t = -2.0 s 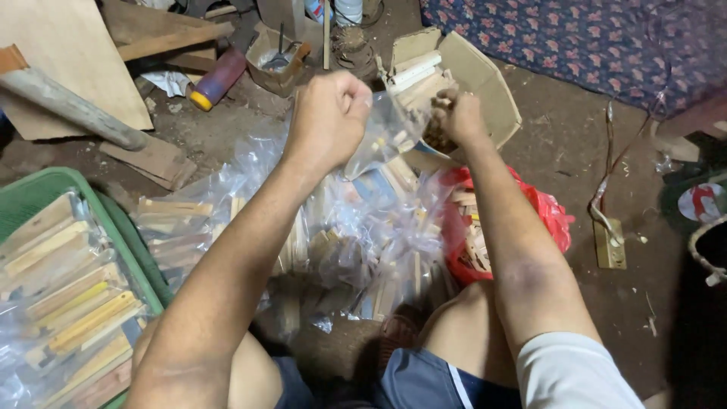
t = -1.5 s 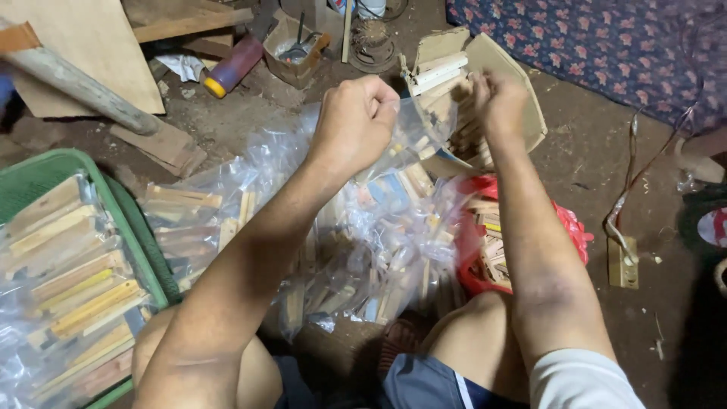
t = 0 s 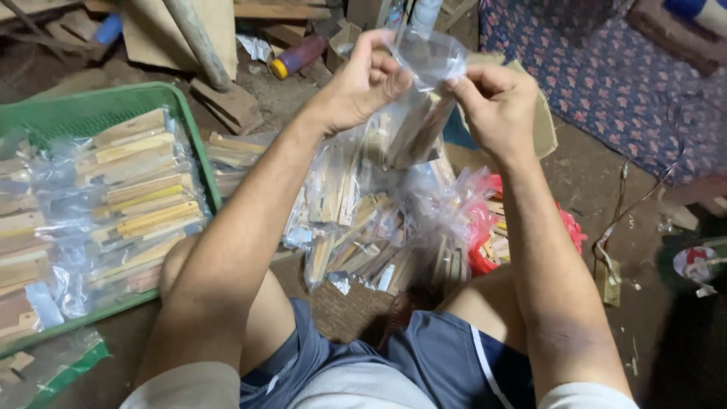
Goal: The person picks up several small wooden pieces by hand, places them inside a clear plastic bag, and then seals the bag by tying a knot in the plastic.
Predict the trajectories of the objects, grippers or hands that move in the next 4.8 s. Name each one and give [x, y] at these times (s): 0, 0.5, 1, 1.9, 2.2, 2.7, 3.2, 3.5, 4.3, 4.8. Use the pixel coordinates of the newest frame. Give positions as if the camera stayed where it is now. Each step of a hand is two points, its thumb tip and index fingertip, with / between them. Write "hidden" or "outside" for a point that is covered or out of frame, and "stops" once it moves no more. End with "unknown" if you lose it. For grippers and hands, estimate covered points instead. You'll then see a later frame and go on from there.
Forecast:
clear plastic bag of pale and yellow wooden pieces: [418, 111] [424, 48] [375, 58] [302, 48] [224, 71] [86, 128] [147, 238] [62, 224] outside outside
left hand: [401, 85]/[389, 36] [402, 147]/[404, 100] [375, 120]/[370, 98] [289, 86]/[275, 61] [121, 43]/[81, 5] outside outside outside outside [151, 124]/[140, 108]
right hand: [454, 80]/[451, 77] [393, 100]/[423, 27] [372, 111]/[382, 108] [334, 110]/[329, 127] [246, 116]/[238, 126] [105, 139]/[110, 148] [139, 233]/[169, 231] [66, 225]/[96, 231] [6, 256]/[19, 263] [319, 134]/[319, 137]

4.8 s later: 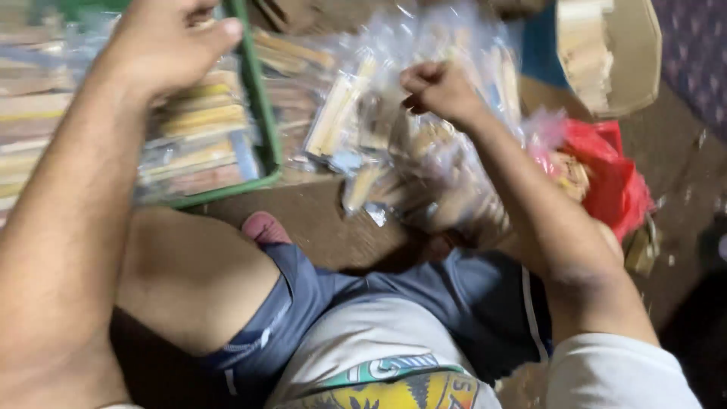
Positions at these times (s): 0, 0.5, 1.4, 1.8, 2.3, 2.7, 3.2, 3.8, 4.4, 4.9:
clear plastic bag of pale and reddish wooden pieces: hidden [505, 210] [505, 210] [504, 207] [529, 199] [600, 165] [461, 167] [477, 120] [502, 71] [534, 85]
left hand: [227, 36]/[215, 12] [480, 145]/[481, 119] [493, 161]/[494, 141] [476, 162]/[474, 139] [473, 154]/[471, 132] [548, 164]/[545, 106] [470, 146]/[480, 134] [459, 120]/[503, 87] [500, 43]/[465, 14] [504, 53]/[499, 57]
right hand: [404, 79]/[400, 83] [533, 172]/[529, 174] [530, 191]/[531, 175] [534, 195]/[537, 183] [552, 204]/[550, 200] [640, 161]/[642, 164] [511, 115]/[516, 132] [532, 77]/[526, 81] [529, 42]/[529, 31] [565, 67]/[567, 51]

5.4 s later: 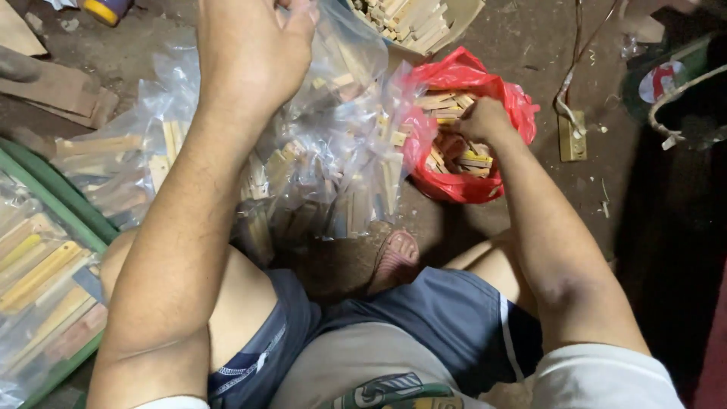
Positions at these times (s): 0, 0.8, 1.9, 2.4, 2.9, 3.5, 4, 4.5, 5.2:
clear plastic bag of pale and reddish wooden pieces: [338, 74] [348, 71] [326, 75] [335, 60] [337, 55] [338, 54] [345, 54] [338, 60] [336, 57]
thin flat wooden slat: [461, 119] [472, 36] hidden hidden hidden hidden hidden hidden hidden
left hand: [303, 9]/[290, 13] [320, 22]/[317, 27] [313, 36]/[307, 11] [316, 41]/[308, 20] [322, 33]/[325, 28] [319, 29]/[324, 27] [322, 27]/[327, 24] [318, 28]/[316, 21] [334, 38]/[328, 31]
right hand: [451, 130]/[469, 126] [520, 23]/[516, 25] [344, 52]/[343, 46] [363, 4]/outside [363, 3]/outside [363, 8]/outside [370, 9]/outside [360, 13]/outside [354, 17]/[351, 2]

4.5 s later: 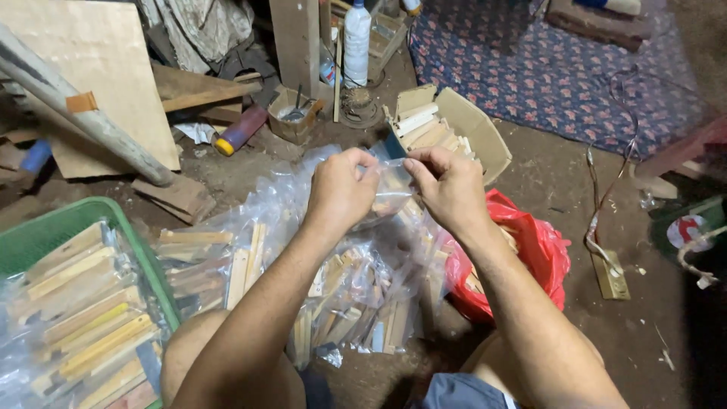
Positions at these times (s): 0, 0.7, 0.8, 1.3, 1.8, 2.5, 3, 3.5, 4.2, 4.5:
flat wooden slat with holes: hidden hidden hidden hidden hidden [464, 278] [486, 211] [428, 175] hidden hidden
left hand: [376, 174]/[375, 170] [388, 181]/[383, 176] [386, 178]/[386, 176] [381, 163]/[383, 164] [386, 165]/[389, 164] [384, 164]/[388, 161] [385, 162]/[389, 158] [382, 159]/[385, 165] [383, 162]/[388, 158] [377, 151]/[382, 149]
right hand: [407, 166]/[406, 157] [402, 169]/[401, 160] [401, 169]/[400, 160] [473, 169]/[472, 172] [466, 276]/[468, 275] [462, 275]/[467, 279] [513, 200]/[515, 204] [486, 168]/[485, 170] [390, 180]/[392, 177] [368, 220]/[383, 166]

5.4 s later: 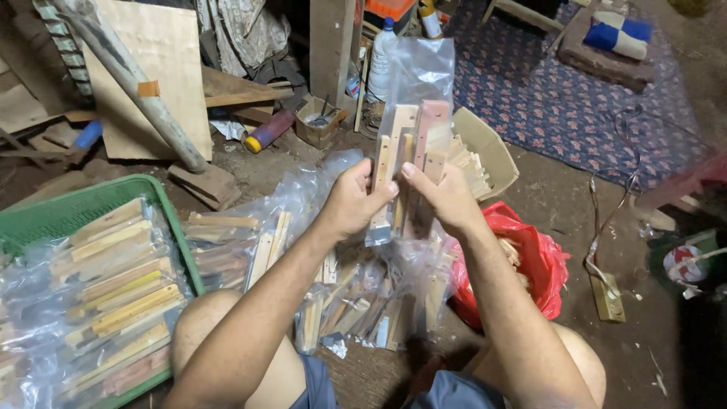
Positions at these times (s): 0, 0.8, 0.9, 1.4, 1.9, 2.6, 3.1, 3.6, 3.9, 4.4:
clear plastic bag of pale and reddish wooden pieces: [412, 148] [400, 181] [396, 182] [367, 200] [373, 197] [374, 196] [392, 183] [399, 174] [401, 177] [394, 179]
small wooden stick: hidden hidden hidden hidden hidden hidden hidden hidden [444, 190] [484, 149]
left hand: [394, 188]/[390, 180] [383, 194]/[373, 191] [374, 195]/[371, 190] [357, 157]/[359, 186] [362, 164]/[365, 169] [362, 167]/[356, 173] [379, 147]/[380, 150] [386, 144]/[391, 145] [387, 151]/[391, 154] [388, 145]/[392, 147]
right hand: [407, 171]/[406, 169] [428, 130]/[433, 131] [420, 142]/[425, 141] [385, 167]/[386, 164] [397, 174]/[400, 172] [386, 200]/[388, 194] [423, 147]/[431, 155] [439, 187]/[450, 191] [437, 187]/[454, 193] [481, 151]/[485, 156]

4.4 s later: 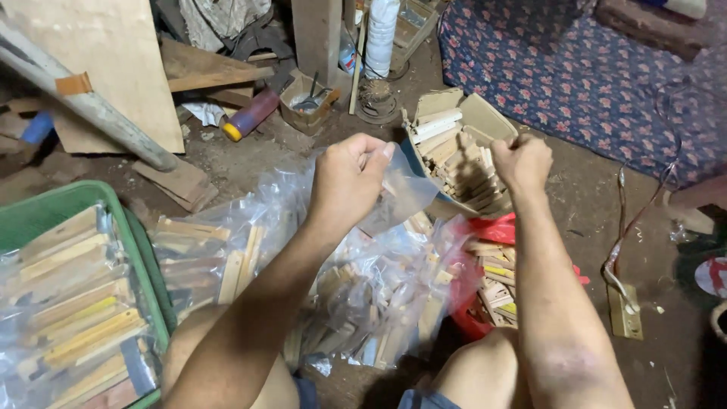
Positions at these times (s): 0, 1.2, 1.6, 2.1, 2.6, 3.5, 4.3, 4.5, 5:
clear plastic bag of pale and reddish wooden pieces: [395, 195] [387, 191] [408, 183] [414, 187] [406, 187] [390, 236] [371, 245] [358, 249] [371, 226]
small pale wooden stick: hidden hidden hidden [455, 168] [478, 140] [409, 196] hidden hidden hidden
left hand: [388, 154]/[394, 154] [384, 153]/[387, 155] [400, 136]/[407, 139] [400, 142]/[405, 145] [394, 143]/[399, 145] [391, 173]/[396, 173] [355, 184]/[362, 182] [352, 205]/[357, 204] [348, 245]/[347, 200]
right hand: [504, 144]/[508, 149] [486, 100]/[482, 105] [463, 189]/[469, 184] [457, 171]/[451, 170] [474, 157]/[479, 167] [426, 199]/[438, 190] [395, 242]/[405, 223] [402, 243]/[414, 232] [409, 224]/[418, 212]

